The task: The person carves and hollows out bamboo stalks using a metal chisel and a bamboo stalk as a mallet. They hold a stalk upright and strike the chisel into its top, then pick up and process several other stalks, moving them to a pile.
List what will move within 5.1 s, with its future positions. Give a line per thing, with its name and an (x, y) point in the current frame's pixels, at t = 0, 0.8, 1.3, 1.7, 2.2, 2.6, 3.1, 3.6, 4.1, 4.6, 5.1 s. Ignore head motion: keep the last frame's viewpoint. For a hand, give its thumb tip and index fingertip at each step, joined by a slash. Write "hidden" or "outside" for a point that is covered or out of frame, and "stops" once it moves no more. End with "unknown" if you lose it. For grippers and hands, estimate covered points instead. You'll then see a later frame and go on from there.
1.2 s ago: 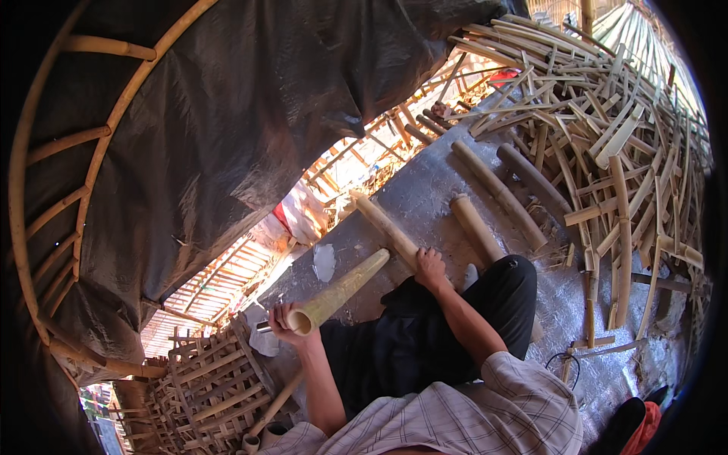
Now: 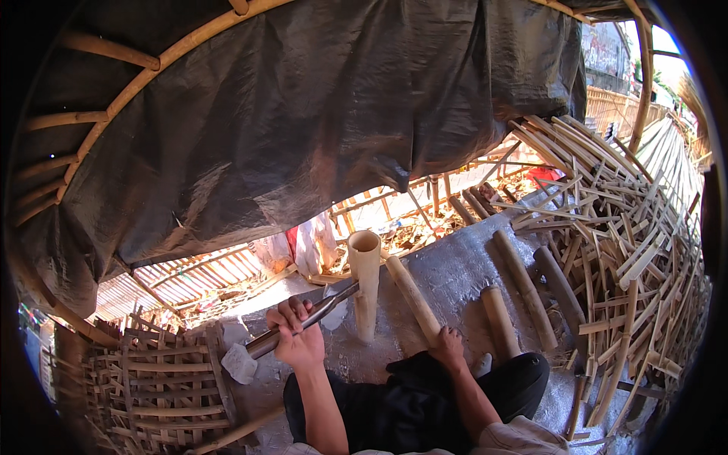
metal chisel blade: (303, 321) (323, 343) (320, 329) (319, 329) (294, 342) (298, 316) (303, 327) stops
pale hollow bamboo tube: (364, 284) (382, 319) (370, 316) (366, 322) (358, 310) (352, 314) (357, 319) (360, 296) (361, 289) (357, 287) (364, 289)
long yellow bamboo mallet: (416, 305) (422, 356) (621, 268) (334, 373) (315, 398) (370, 356) (335, 359) (311, 412) (350, 393) stops
left hand: (281, 329)/(289, 329) (316, 331)/(324, 343) (310, 313)/(324, 327) (315, 315)/(324, 327) (247, 344)/(263, 361) (249, 323)/(263, 341) (260, 325)/(275, 342) (255, 335)/(268, 351) (254, 329)/(267, 344) stops
right hand: (430, 351)/(444, 331) (450, 322)/(434, 326) (533, 334)/(554, 271) (436, 379)/(450, 345) (423, 400)/(420, 372) (392, 408)/(398, 377) (417, 390)/(430, 356) (409, 416)/(409, 385) (400, 405)/(365, 393) (387, 403)/(349, 388) (376, 421)/(357, 402)

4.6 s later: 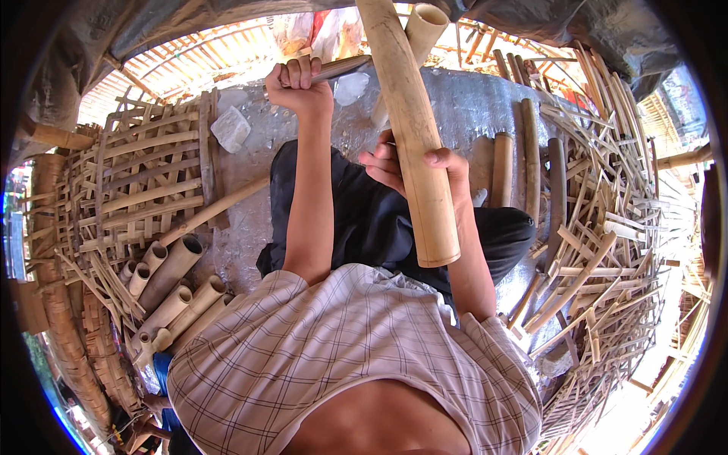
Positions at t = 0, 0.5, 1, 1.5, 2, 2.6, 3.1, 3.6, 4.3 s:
metal chisel blade: (330, 71) (336, 71) (345, 67) (322, 75) (315, 75) (312, 71) (350, 70) (341, 71) (351, 52)
pale hollow bamboo tube: (414, 51) (420, 56) (420, 70) (392, 69) (386, 66) (381, 63) (424, 69) (414, 69) (412, 63)
long yellow bamboo mallet: (412, 119) (409, 122) (630, 186) (546, 217) (558, 194) (544, 191) stops
thick tan bamboo tube: (502, 173) (502, 173) (502, 173) (502, 173) (502, 173) (502, 173) (502, 173) (549, 190) (502, 153)
left hand: (276, 66)/(282, 87) (280, 65)/(282, 89) (284, 57)/(285, 83) (262, 67)/(263, 92) (259, 68)/(260, 93) (256, 67)/(259, 92) (286, 53)/(288, 82) (277, 55)/(279, 82) (297, 28)/(291, 54)
right hand: (432, 159)/(384, 138) (409, 181)/(386, 158) (502, 260)/(521, 238) (496, 281)/(508, 275) (500, 253)/(506, 246) (489, 254)/(501, 240) (481, 261)/(489, 251) (545, 246)/(552, 239) (505, 166)/(489, 167)

